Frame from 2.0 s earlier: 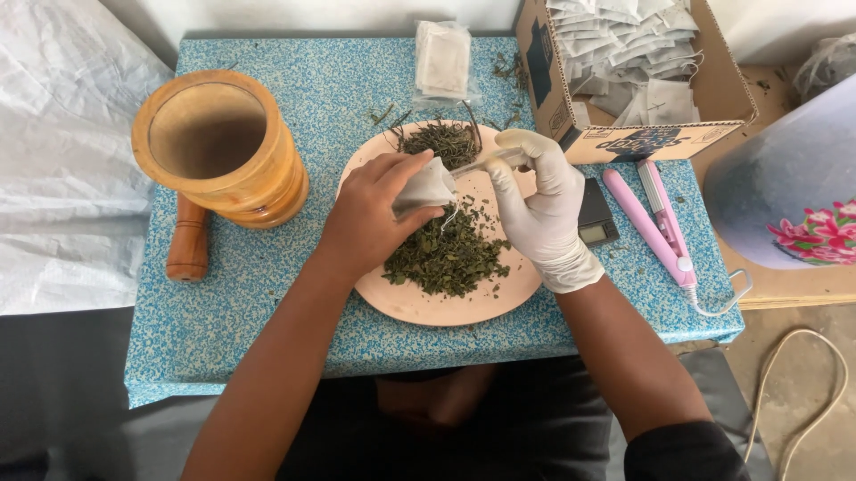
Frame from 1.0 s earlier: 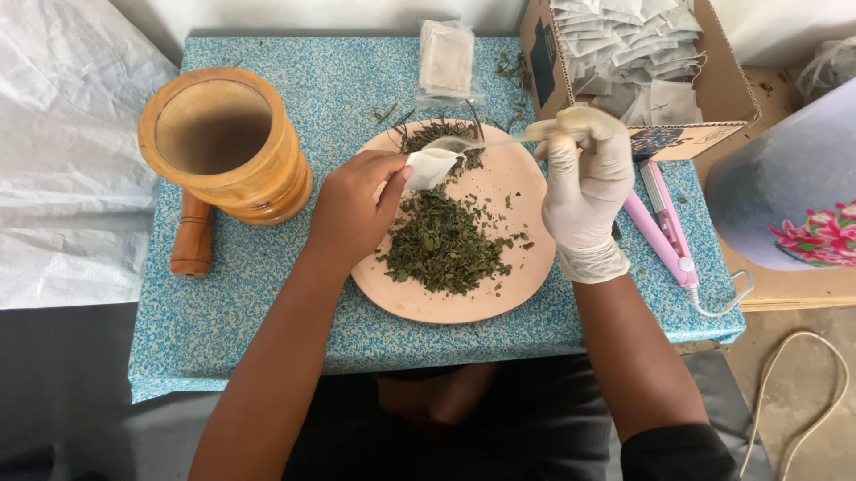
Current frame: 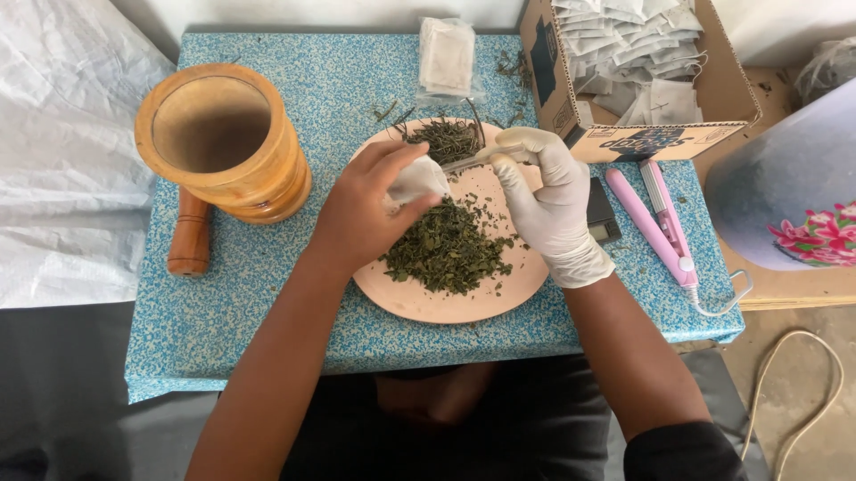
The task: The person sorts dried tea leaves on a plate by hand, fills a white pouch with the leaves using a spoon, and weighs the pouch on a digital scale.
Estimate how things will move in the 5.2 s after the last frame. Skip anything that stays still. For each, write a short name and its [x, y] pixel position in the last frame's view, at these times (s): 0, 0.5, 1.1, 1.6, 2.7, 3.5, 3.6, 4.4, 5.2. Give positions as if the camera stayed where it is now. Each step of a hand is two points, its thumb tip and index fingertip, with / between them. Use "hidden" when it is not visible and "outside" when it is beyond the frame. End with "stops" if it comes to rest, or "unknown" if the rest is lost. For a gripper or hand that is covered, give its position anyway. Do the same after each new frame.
white tea pouch with string: [419, 180] [415, 177] [404, 153] [404, 151] [400, 153] [404, 156] [404, 155] [391, 148] [404, 159]
clear plastic spoon: [471, 160] [488, 152] [488, 186] [485, 154] [469, 175] [473, 168] [472, 169] [448, 185] [531, 185]
left hand: [434, 193]/[426, 145] [420, 196]/[417, 141] [420, 179]/[390, 115] [420, 180]/[388, 117] [417, 178]/[386, 117] [419, 180]/[391, 118] [421, 182]/[392, 120] [409, 169]/[375, 116] [421, 182]/[396, 127]
right hand: [488, 155]/[496, 141] [536, 135]/[541, 112] [523, 128]/[524, 114] [523, 122]/[524, 110] [520, 128]/[517, 118] [512, 129]/[511, 119] [510, 131]/[508, 121] [489, 153]/[484, 142] [558, 121]/[550, 105]

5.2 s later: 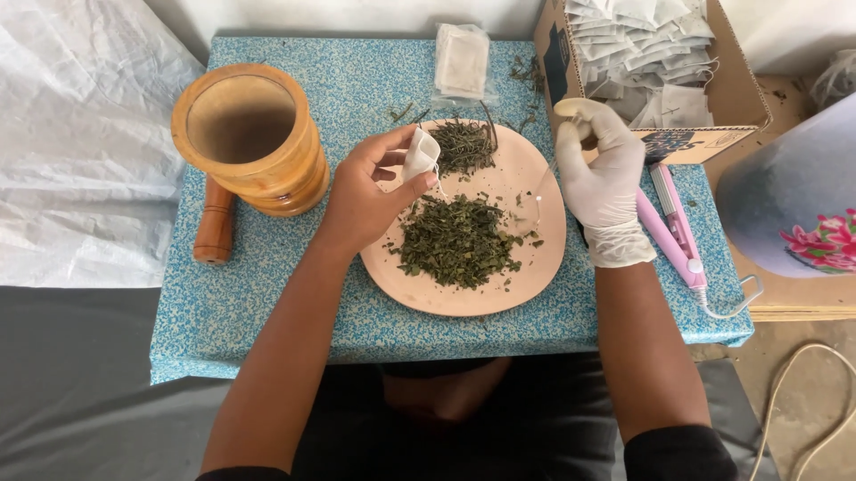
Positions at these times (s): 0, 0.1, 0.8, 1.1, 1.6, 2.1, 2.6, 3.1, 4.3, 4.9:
clear plastic spoon: [542, 184] [537, 187] [521, 191] [517, 183] [516, 183] [517, 182] [524, 182] [530, 194] [510, 186] [520, 158]
left hand: [435, 178]/[413, 126] [435, 179]/[414, 127] [437, 179]/[415, 128] [439, 179]/[417, 128] [440, 182]/[419, 130] [439, 183]/[419, 132] [440, 185]/[420, 129] [440, 184]/[420, 129] [443, 186]/[421, 133] [446, 192]/[427, 138]
right hand: [569, 123]/[562, 107] [558, 130]/[552, 116] [538, 135]/[531, 124] [537, 132]/[531, 127] [539, 128]/[533, 125] [544, 126]/[539, 121] [556, 120]/[549, 111] [557, 129]/[549, 122] [544, 126]/[538, 125] [585, 108]/[579, 105]

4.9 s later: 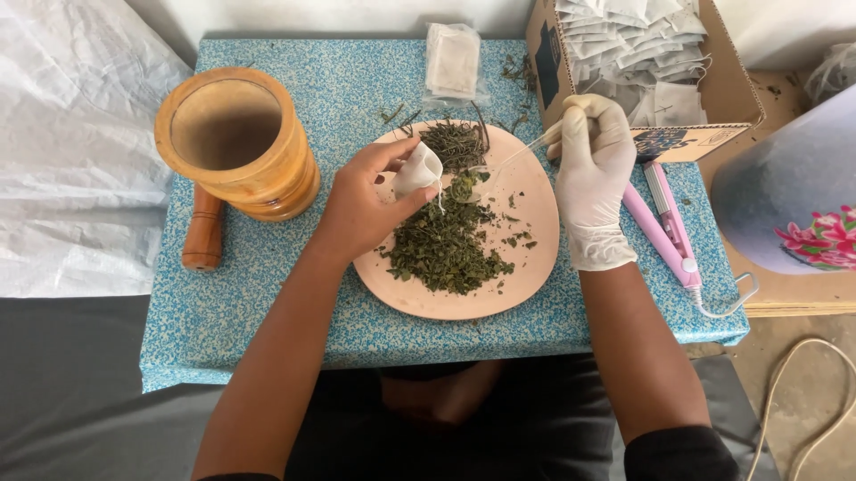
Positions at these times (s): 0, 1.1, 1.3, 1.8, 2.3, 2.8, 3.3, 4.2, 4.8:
white tea pouch with string: [417, 172] [422, 184] [421, 183] [421, 183] [422, 184] [425, 182] [426, 180] [426, 164] [400, 148]
clear plastic spoon: [510, 158] [500, 154] [500, 152] [503, 150] [500, 153] [498, 151] [491, 152] [495, 145] [486, 175]
left hand: [434, 194]/[415, 139] [433, 205]/[432, 150] [432, 204]/[431, 148] [433, 204]/[431, 147] [435, 204]/[432, 150] [435, 203]/[432, 153] [433, 197]/[431, 145] [424, 188]/[418, 129] [411, 168]/[368, 103]
right hand: [574, 107]/[568, 104] [556, 120]/[560, 107] [559, 120]/[561, 107] [565, 115]/[568, 103] [554, 123]/[561, 107] [547, 121]/[559, 106] [529, 132]/[543, 113] [538, 136]/[547, 115] [537, 123]/[539, 112]

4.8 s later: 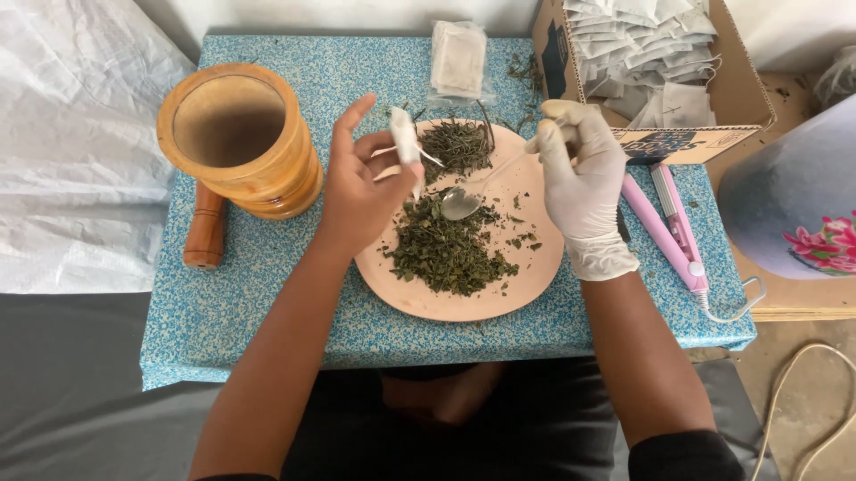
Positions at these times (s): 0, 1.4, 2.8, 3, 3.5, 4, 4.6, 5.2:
white tea pouch with string: [405, 147] [426, 172] [392, 145] [395, 147] [398, 150] [402, 150] [399, 147] [404, 151]
clear plastic spoon: [492, 175] [515, 199] [477, 174] [479, 155] [460, 199] [455, 220] [475, 151] [512, 157]
left hand: [416, 167]/[373, 101] [434, 203]/[421, 136] [406, 163]/[379, 108] [410, 164]/[383, 110] [414, 167]/[385, 111] [417, 167]/[389, 111] [413, 166]/[384, 112] [419, 172]/[392, 116]
right hand: [544, 123]/[546, 111] [535, 133]/[534, 124] [522, 141]/[515, 131] [521, 134]/[515, 122] [503, 145]/[492, 136] [491, 167]/[484, 159] [515, 132]/[511, 129] [556, 113]/[550, 107]

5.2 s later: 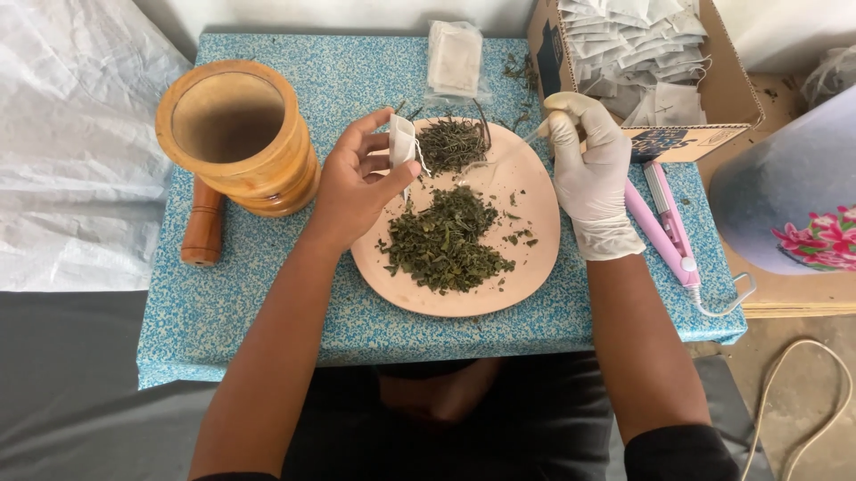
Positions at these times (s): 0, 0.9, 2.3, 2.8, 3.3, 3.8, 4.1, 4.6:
white tea pouch with string: [403, 147] [406, 149] [412, 151] [411, 152] [413, 161] [418, 172] [421, 172] [428, 167]
clear plastic spoon: [508, 154] [490, 176] [482, 173] [488, 166] [514, 139] [509, 141] [498, 143] [486, 150]
left hand: [417, 168]/[390, 112] [420, 171]/[393, 114] [425, 175]/[408, 128] [425, 175]/[406, 126] [431, 186]/[412, 126] [433, 193]/[426, 139] [436, 192]/[431, 136] [444, 184]/[429, 128]
right hand: [551, 109]/[546, 104] [521, 127]/[513, 121] [517, 129]/[512, 122] [537, 116]/[531, 109] [592, 98]/[582, 91] [583, 101]/[571, 96] [554, 113]/[549, 103] [525, 132]/[520, 121]

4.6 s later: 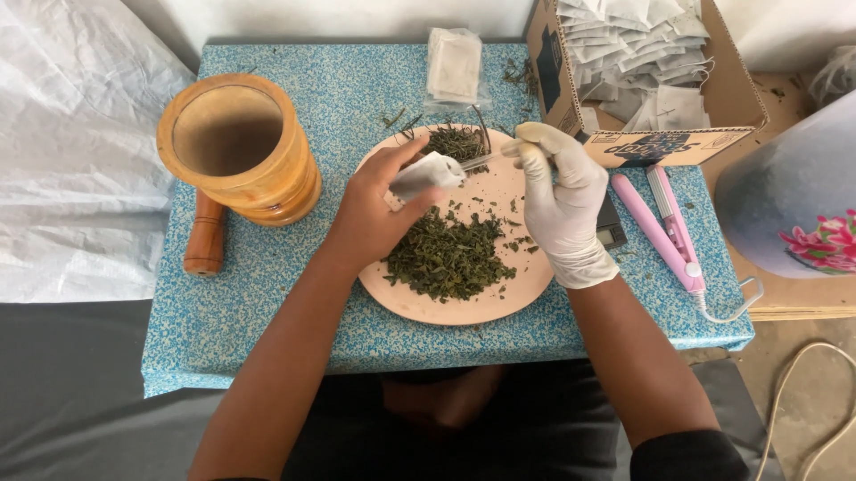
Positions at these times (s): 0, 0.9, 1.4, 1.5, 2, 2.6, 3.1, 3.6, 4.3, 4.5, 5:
white tea pouch with string: [427, 176] [445, 165] [423, 147] [426, 148] [447, 165] [454, 179] [459, 171] [449, 178] stops
clear plastic spoon: [483, 159] [529, 132] [474, 183] [474, 202] [468, 220] stops
left hand: [442, 193]/[427, 137] [412, 170]/[417, 166] [397, 158]/[404, 153] [397, 159]/[403, 156] [416, 171]/[422, 166] [425, 178]/[432, 175] [432, 182]/[435, 166] [423, 175]/[426, 171] stops
right hand: [522, 140]/[518, 130] [645, 140]/[634, 115] [533, 133]/[521, 133] [515, 158]/[501, 164] [485, 178]/[479, 170] [463, 178]/[471, 158] [462, 177]/[475, 131] [455, 192]/[463, 145] [463, 179]/[469, 169] [458, 204]/[464, 157] [455, 190]/[466, 143]

